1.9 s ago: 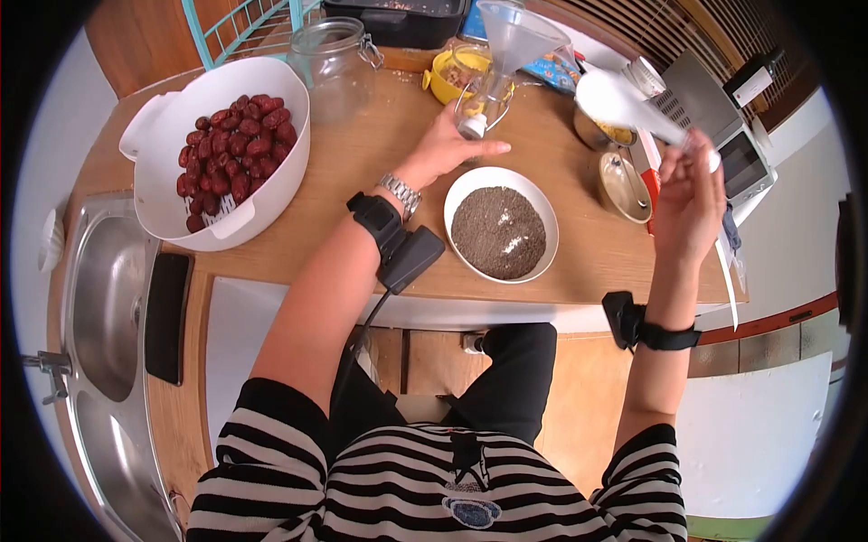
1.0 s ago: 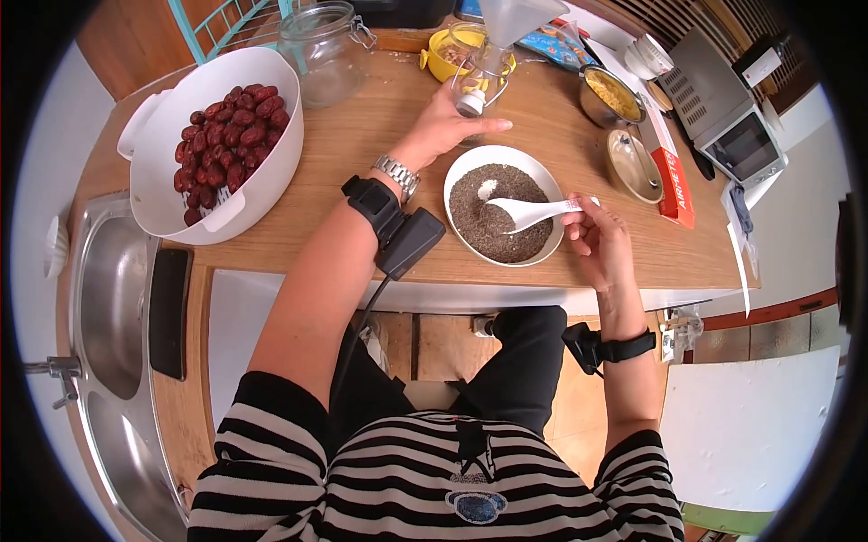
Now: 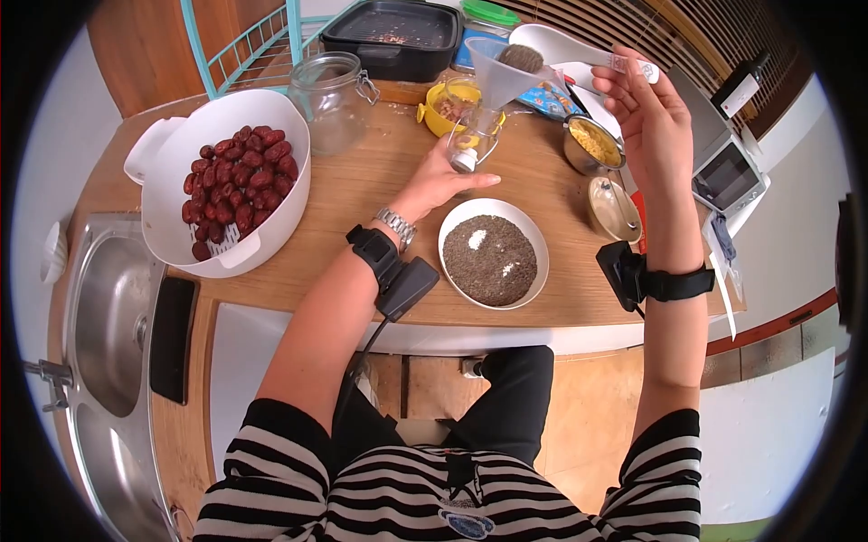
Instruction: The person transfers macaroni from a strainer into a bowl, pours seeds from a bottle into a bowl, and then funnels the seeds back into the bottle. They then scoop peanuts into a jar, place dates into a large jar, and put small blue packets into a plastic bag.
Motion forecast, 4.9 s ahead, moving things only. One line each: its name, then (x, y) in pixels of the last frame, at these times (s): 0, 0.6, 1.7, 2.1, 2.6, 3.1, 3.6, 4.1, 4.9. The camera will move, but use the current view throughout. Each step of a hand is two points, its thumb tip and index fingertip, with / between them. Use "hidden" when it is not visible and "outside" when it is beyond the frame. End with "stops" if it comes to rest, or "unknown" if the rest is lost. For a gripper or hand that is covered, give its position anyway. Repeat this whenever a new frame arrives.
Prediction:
white ceramic soup spoon: (570, 51) (566, 228) (595, 158) (576, 52) (579, 198) (540, 274) (525, 257) (621, 95) (586, 178)
right hand: (641, 66)/(620, 54) (615, 233)/(601, 222) (668, 164)/(648, 157) (649, 65)/(628, 56) (645, 199)/(627, 188) (587, 262)/(573, 261) (585, 248)/(568, 247) (692, 115)/(676, 108) (648, 202)/(634, 184)

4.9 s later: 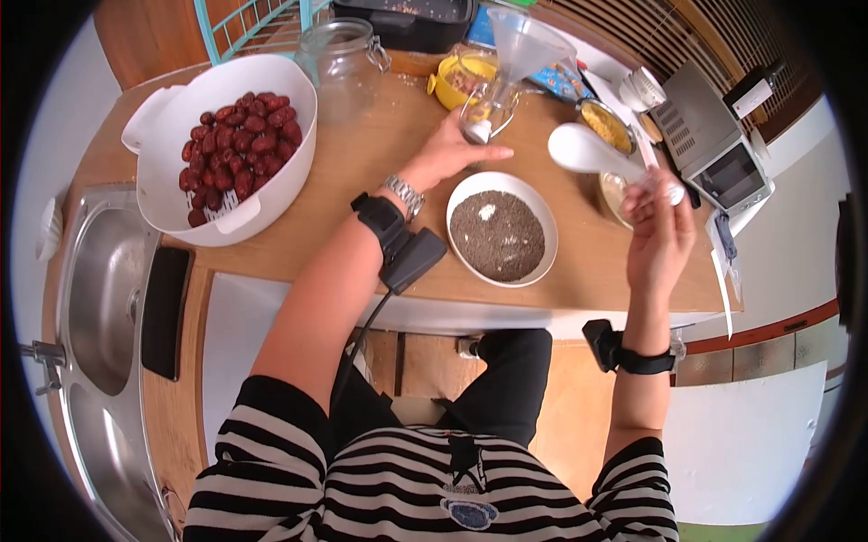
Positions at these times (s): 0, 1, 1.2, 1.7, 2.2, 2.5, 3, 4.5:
white ceramic soup spoon: (604, 157) (518, 247) (543, 225) (628, 58) (653, 68) (574, 198) (528, 211) (645, 62)
right hand: (665, 187)/(652, 168) (578, 249)/(559, 245) (613, 231)/(594, 225) (698, 84)/(680, 75) (715, 121)/(697, 95) (631, 216)/(617, 201) (575, 230)/(561, 216) (713, 93)/(699, 86)

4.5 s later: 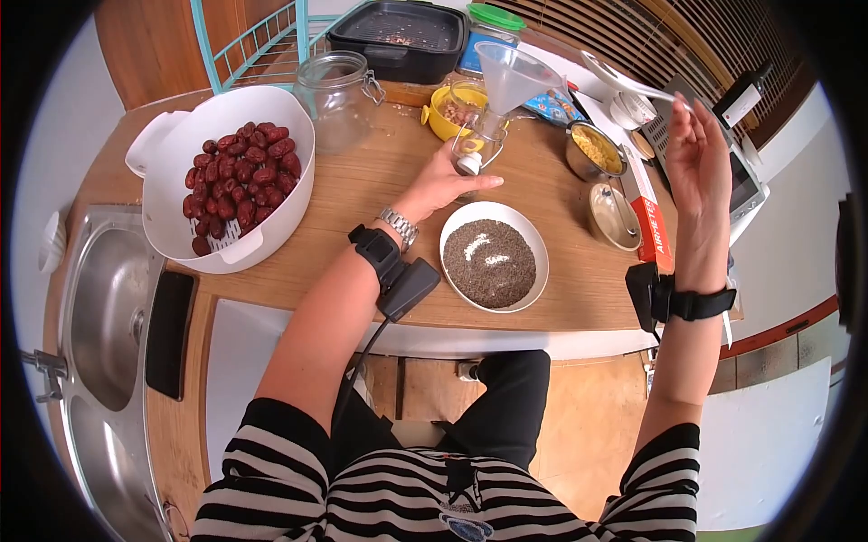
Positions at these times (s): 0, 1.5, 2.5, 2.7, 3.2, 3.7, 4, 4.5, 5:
white ceramic soup spoon: (629, 84) (526, 286) (616, 144) (610, 81) (638, 102) (546, 257) (509, 273) (519, 256) (621, 103)
right hand: (697, 109)/(683, 103) (577, 284)/(562, 277) (688, 162)/(667, 152) (688, 104)/(668, 95) (700, 155)/(683, 127) (587, 271)/(577, 257) (559, 279)/(543, 270) (588, 262)/(568, 256) (701, 129)/(683, 121)

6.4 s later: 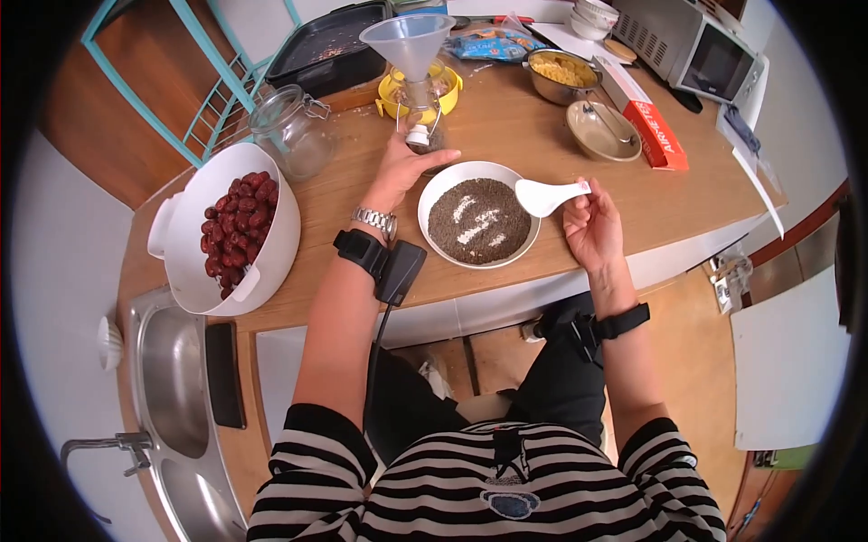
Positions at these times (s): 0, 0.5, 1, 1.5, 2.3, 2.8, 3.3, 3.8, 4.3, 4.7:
white ceramic soup spoon: (552, 195) (543, 188) (540, 182) (541, 180) (535, 177) (507, 193) (497, 220) (486, 170) (456, 2) outside
white bowl of seeds: (479, 214) (479, 214) (479, 213) (485, 212) (468, 221) (439, 218) (436, 215) stops
left hand: (458, 154)/(430, 118) (441, 175)/(417, 135) (439, 217)/(435, 225) (442, 218)/(446, 213) (422, 236)/(431, 226) (385, 221)/(398, 218) (388, 213)/(403, 215) (393, 208)/(406, 206) stops
right hand: (596, 182)/(581, 182) (594, 179)/(579, 178) (594, 178)/(579, 177) (596, 181)/(582, 177) (596, 164)/(574, 164) (538, 199)/(523, 194) (543, 194)/(524, 201) (554, 131)/(532, 139) outside outside

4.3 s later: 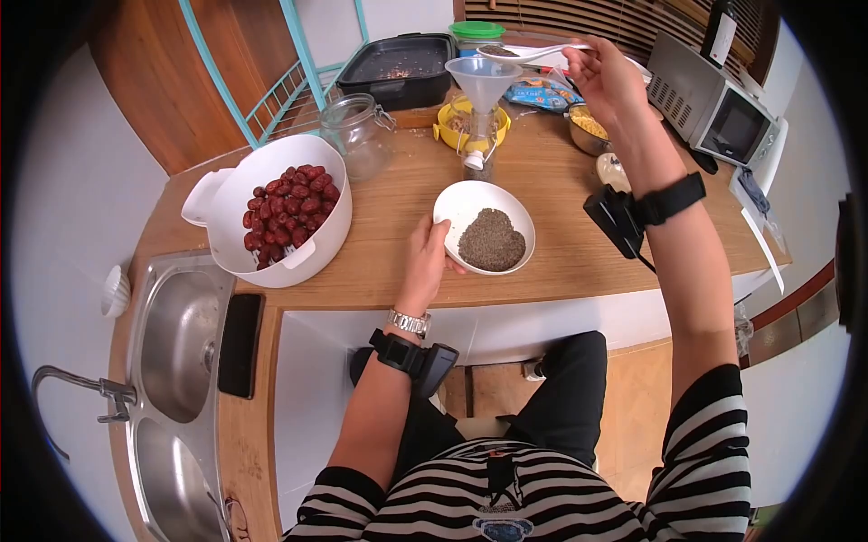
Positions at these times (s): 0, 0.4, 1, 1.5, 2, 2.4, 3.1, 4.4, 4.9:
white ceramic soup spoon: (526, 54) (555, 32) (520, 219) (506, 243) (530, 237) (503, 251) (544, 62) (507, 234) (530, 240)
left hand: (446, 220)/(455, 219) (444, 220)/(454, 220) (443, 223)/(454, 216) (442, 223)/(452, 215) (439, 220)/(445, 216) (437, 219)/(447, 213) stops
right hand: (588, 40)/(573, 43) (597, 46)/(576, 38) (558, 236)/(547, 226) (549, 256)/(537, 248) (558, 245)/(550, 239) (562, 242)/(544, 241) (615, 61)/(592, 60) (548, 236)/(537, 229) (564, 236)/(553, 233)

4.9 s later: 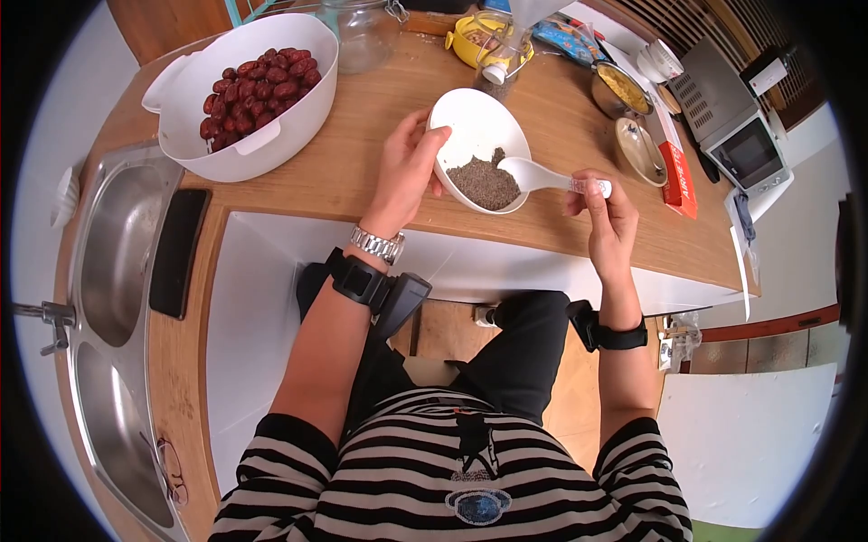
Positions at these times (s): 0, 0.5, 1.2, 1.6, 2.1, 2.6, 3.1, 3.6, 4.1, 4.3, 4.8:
white ceramic soup spoon: (545, 178) (510, 180) (609, 4) outside (543, 152) (552, 150) (528, 193) (531, 151) outside outside (568, 134)
right hand: (587, 184)/(572, 177) (577, 177)/(554, 175) (687, 30)/(668, 20) outside (601, 168)/(585, 156) (586, 176)/(576, 167) (588, 190)/(566, 189) (607, 153)/(585, 149) (688, 17)/(669, 13) outside (622, 159)/(607, 147)

